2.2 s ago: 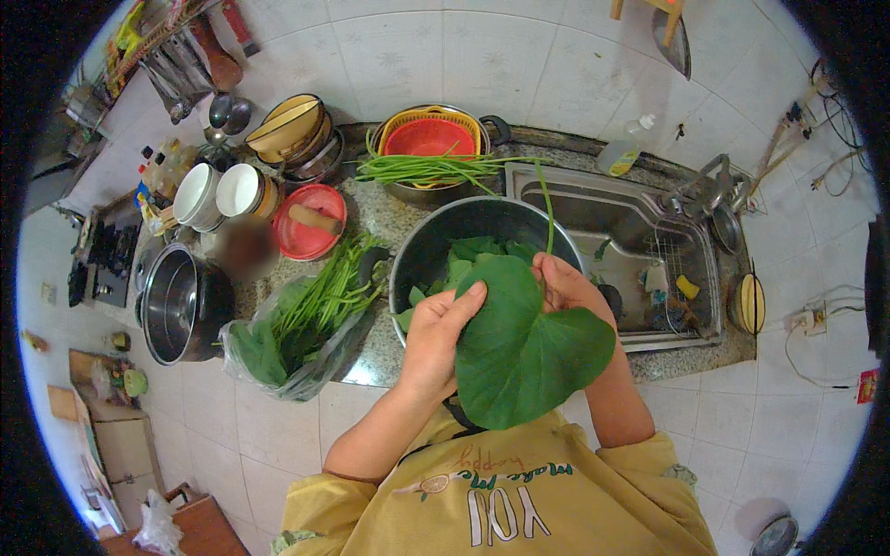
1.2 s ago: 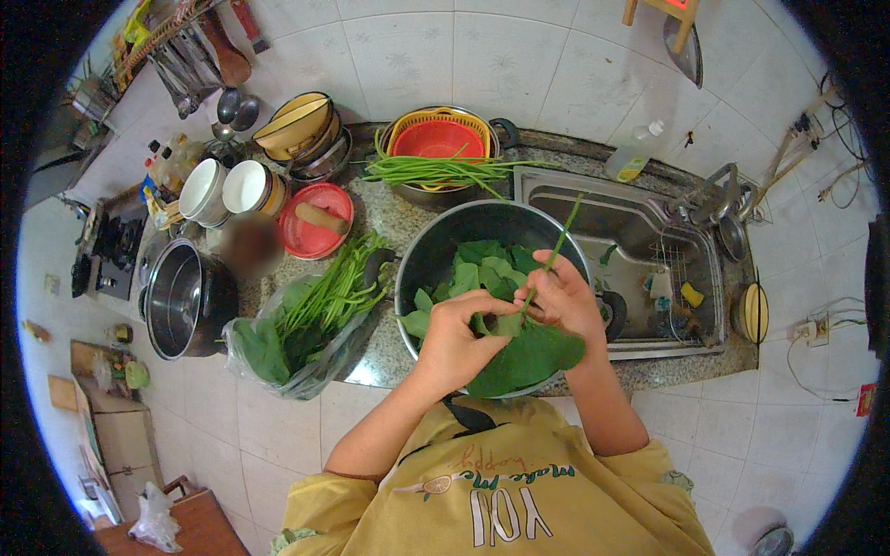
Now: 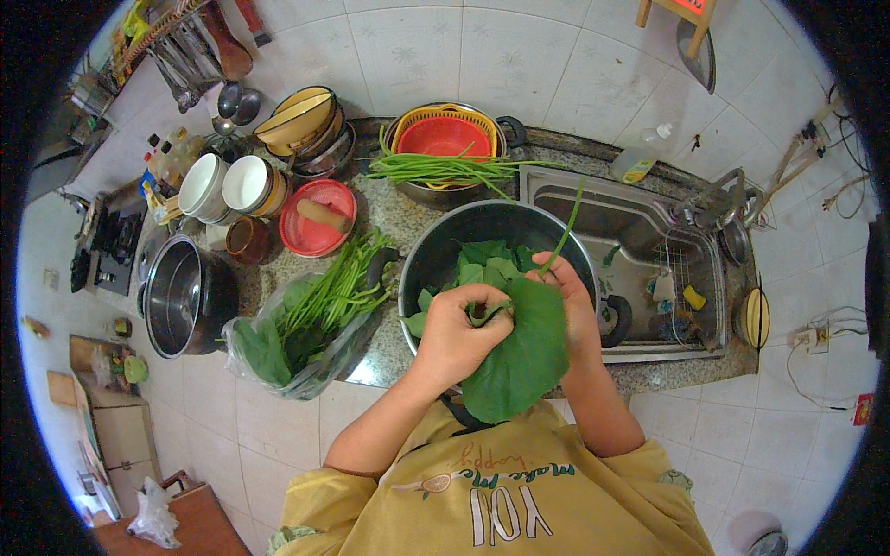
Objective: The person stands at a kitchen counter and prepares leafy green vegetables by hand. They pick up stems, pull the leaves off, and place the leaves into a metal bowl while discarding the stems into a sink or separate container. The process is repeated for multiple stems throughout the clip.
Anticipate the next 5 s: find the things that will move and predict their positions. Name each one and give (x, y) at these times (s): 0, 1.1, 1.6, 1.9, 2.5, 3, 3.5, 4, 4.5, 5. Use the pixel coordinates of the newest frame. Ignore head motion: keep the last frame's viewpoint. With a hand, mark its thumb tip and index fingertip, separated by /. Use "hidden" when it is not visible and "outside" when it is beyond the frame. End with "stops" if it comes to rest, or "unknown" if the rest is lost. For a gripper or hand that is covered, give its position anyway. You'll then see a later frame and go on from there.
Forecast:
long green stem of the large leaf: (556, 254) (597, 250) (657, 262) (647, 248) (657, 260) (662, 266) (666, 270) (667, 268) (671, 278) (668, 284)
large heart-shaped leaf: (520, 347) (520, 344) (519, 311) (516, 315) (539, 346) (538, 352) (543, 351) (534, 347) (536, 297) (520, 299)
left hand: (504, 315)/(503, 308) (506, 325)/(509, 314) (450, 288)/(454, 302) (526, 333)/(509, 264) (508, 329)/(508, 284) (509, 322)/(516, 305) (519, 323)/(519, 305) (455, 278)/(471, 277) (390, 289)/(396, 289) (469, 311)/(459, 306)
right hand: (534, 280)/(535, 257) (557, 270)/(570, 250) (576, 269)/(600, 259) (562, 274)/(588, 266) (590, 268)/(614, 258) (587, 275)/(613, 265) (591, 275)/(618, 268) (594, 272)/(618, 267) (619, 268)/(639, 268) (600, 270)/(627, 269)

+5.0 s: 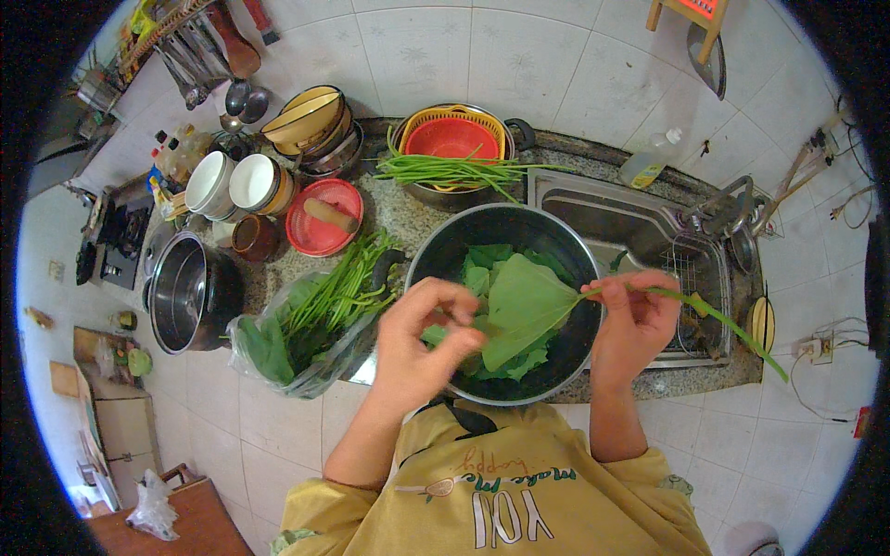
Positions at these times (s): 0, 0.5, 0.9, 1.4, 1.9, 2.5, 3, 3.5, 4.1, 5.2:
long green stem of the large leaf: (674, 295) (664, 313) (646, 298) (621, 276) (638, 276) (547, 262) (457, 144) (449, 164) hidden hidden
large heart-shaped leaf: (526, 306) (498, 306) (503, 321) (482, 347) (471, 337) (472, 343) hidden hidden hidden hidden
left hand: (473, 317)/(464, 312) (447, 281)/(447, 275) (517, 310)/(524, 294) (491, 302)/(502, 300) (462, 283)/(471, 286) (469, 295)/(482, 283) (401, 347)/(409, 339) (375, 367)/(381, 360) (377, 356)/(384, 349) (284, 350)/(276, 332)
right hand: (607, 279)/(634, 279) (575, 292)/(598, 294) (580, 286)/(590, 275) (647, 268)/(641, 259) (643, 270)/(642, 262) (546, 284)/(538, 255) (476, 153)/(463, 144) (446, 166)/(440, 155) (405, 206)/(400, 192) (318, 259)/(305, 251)

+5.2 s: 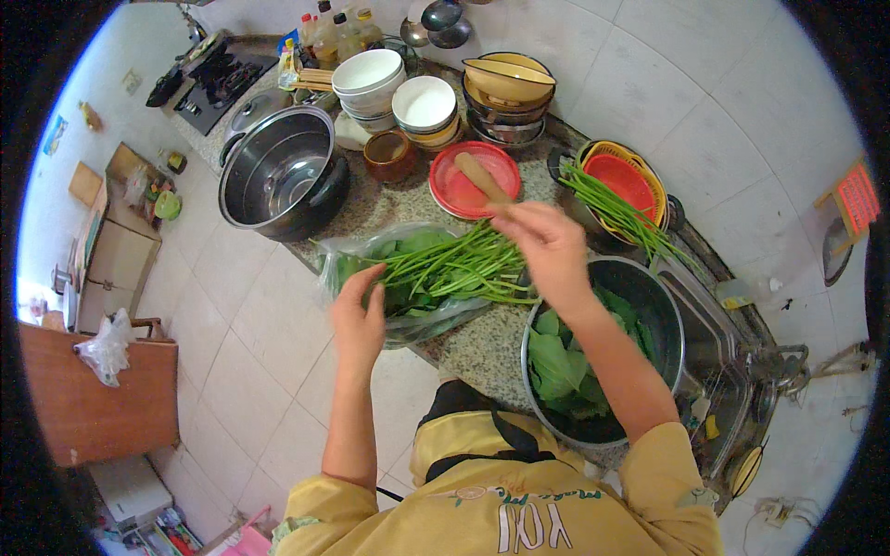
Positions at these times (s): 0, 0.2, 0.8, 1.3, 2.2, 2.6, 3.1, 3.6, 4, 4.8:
thin curved stem with leaf: (473, 236) (532, 233) (595, 280) (599, 293) (594, 280) (575, 274) (609, 306) (673, 323) (687, 351) (693, 382)
thick long stem with leaf: hidden hidden hidden hidden hidden (504, 260) (560, 257) (603, 262) (611, 316) (636, 342)
handful of leafy green stems: (424, 261) (424, 261) (445, 250) (447, 223) (457, 254) (450, 252) hidden hidden hidden hidden
left hand: (380, 289)/(379, 267) (432, 271)/(427, 248) (419, 254)/(417, 242) (430, 233)/(427, 246) (440, 270)/(451, 254) (461, 276)/(472, 260) (420, 284)/(421, 271) (383, 282)/(390, 274) (459, 277)/(466, 257) (601, 351)/(609, 333)
right hand: (500, 229)/(490, 213) (552, 213)/(543, 195) (617, 254)/(605, 237) (604, 258)/(594, 243) (572, 265)/(568, 233) (534, 263)/(523, 246) (614, 247)/(600, 242) (714, 263)/(700, 254) (735, 299)/(722, 288) (703, 347)/(699, 346)

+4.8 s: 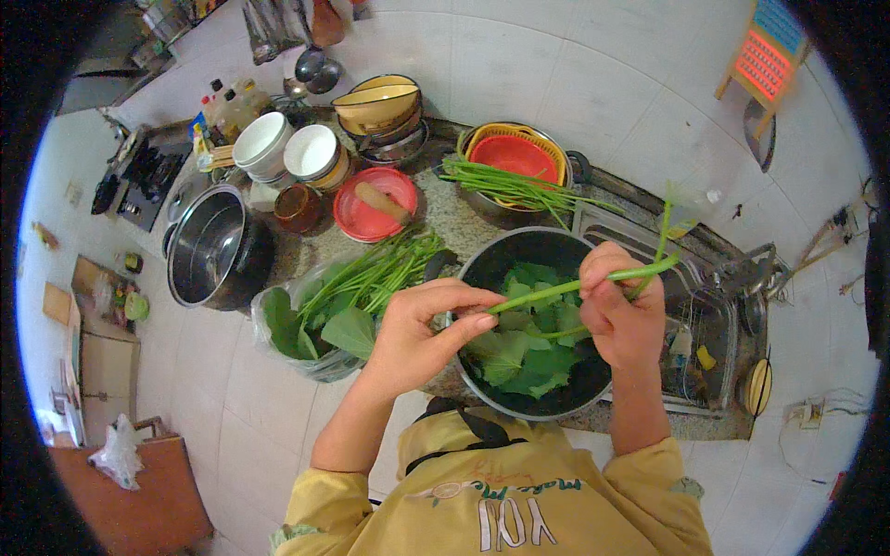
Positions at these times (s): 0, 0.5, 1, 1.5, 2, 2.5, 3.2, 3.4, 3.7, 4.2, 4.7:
thin curved stem with leaf: (595, 322) (655, 277) (628, 308) (698, 276) (724, 322) (698, 362) (713, 353) (718, 349) (704, 347) (705, 369) (705, 304)
thick long stem with leaf: (515, 302) (517, 305) (511, 319) (525, 310) (579, 315) (616, 318) (604, 327) (620, 329) (628, 338) (619, 302) (644, 305)
left hand: (486, 322)/(492, 303) (499, 319)/(500, 305) (526, 326)/(527, 316) (510, 321)/(507, 311) (561, 318)/(555, 316) (594, 324)/(588, 321) (657, 356)/(668, 344) (660, 358)/(670, 352) (668, 349)/(673, 342) (626, 287)/(632, 281) (654, 306)/(657, 287)
right hand: (593, 283)/(585, 283) (636, 261)/(639, 248) (571, 322)/(571, 308) (688, 277)/(689, 271) (707, 314)/(713, 309) (687, 330)/(694, 316) (680, 366)/(671, 360) (687, 369)/(676, 364) (673, 358)/(665, 351) (722, 317)/(729, 299) (696, 309)/(682, 277)

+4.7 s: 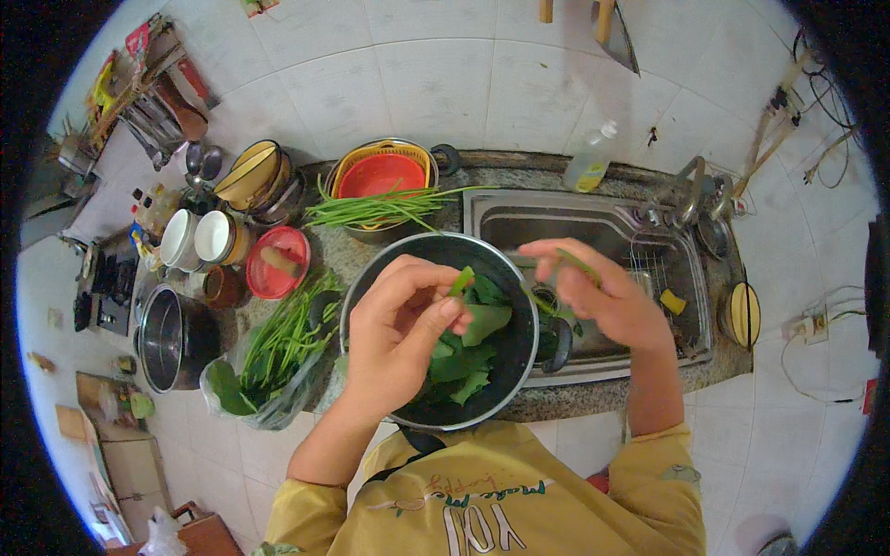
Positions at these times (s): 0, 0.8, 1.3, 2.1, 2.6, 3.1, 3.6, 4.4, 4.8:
thin curved stem with leaf: (573, 267) (547, 279) (458, 343) (470, 299) (469, 308) (476, 351) (467, 340) (338, 363) (408, 367)
thick long stem with leaf: (442, 306) (408, 318) (415, 343) (421, 348) (427, 340) (441, 339) (434, 331) (341, 322) (374, 321)
left hand: (457, 303)/(457, 279) (408, 263)/(445, 275) (403, 247)/(428, 250) (464, 316)/(479, 291) (469, 323)/(469, 310) (479, 353)/(476, 344) (466, 331)/(467, 332) (352, 256)/(368, 256) (357, 229)/(409, 198)
right hand: (556, 279)/(532, 245) (724, 301)/(655, 332) (534, 464)/(514, 451) (510, 313)/(506, 276) (493, 316)/(495, 303) (503, 342)/(493, 341) (495, 334)/(486, 330) (670, 270)/(671, 252) (520, 304)/(503, 278)

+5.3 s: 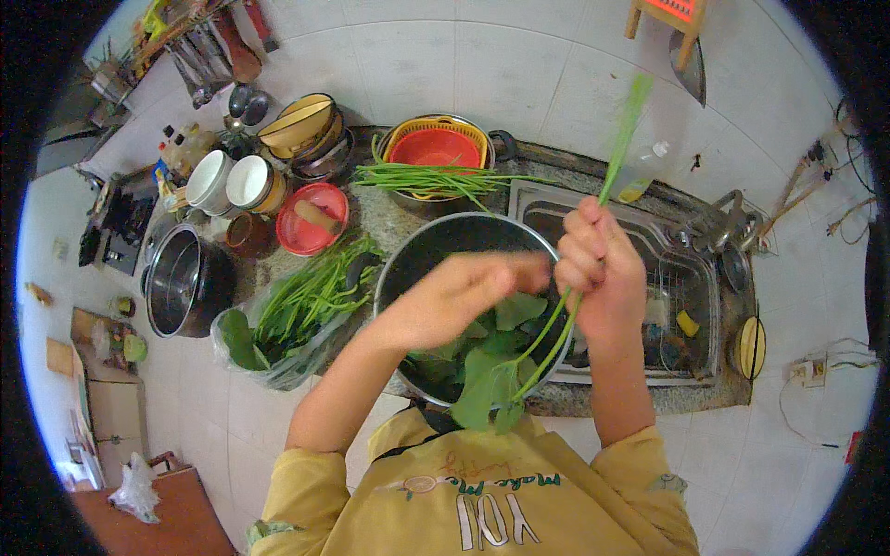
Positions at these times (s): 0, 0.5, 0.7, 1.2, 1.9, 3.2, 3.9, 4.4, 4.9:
thin curved stem with leaf: (576, 299) (657, 278) (669, 280) (693, 293) (667, 296) (666, 299) (666, 294) (648, 278) (660, 265)
thick long stem with leaf: (567, 295) (640, 283) (649, 287) (648, 280) (644, 282) (644, 287) (637, 283) (635, 273) (643, 257)
left hand: (514, 274)/(539, 260) (505, 354)/(528, 308) (502, 353)/(526, 309) (457, 343)/(479, 330) (497, 345)/(509, 326) (503, 348)/(506, 342) (500, 347)/(496, 337) (477, 299)/(479, 307) (448, 283)/(457, 253)
right hand: (608, 206)/(593, 214) (718, 213)/(721, 220) (737, 220)/(740, 231) (767, 263)/(743, 268) (743, 248)/(733, 227) (750, 257)/(738, 253) (741, 254)/(732, 241) (695, 249)/(688, 221) (704, 236)/(698, 204)

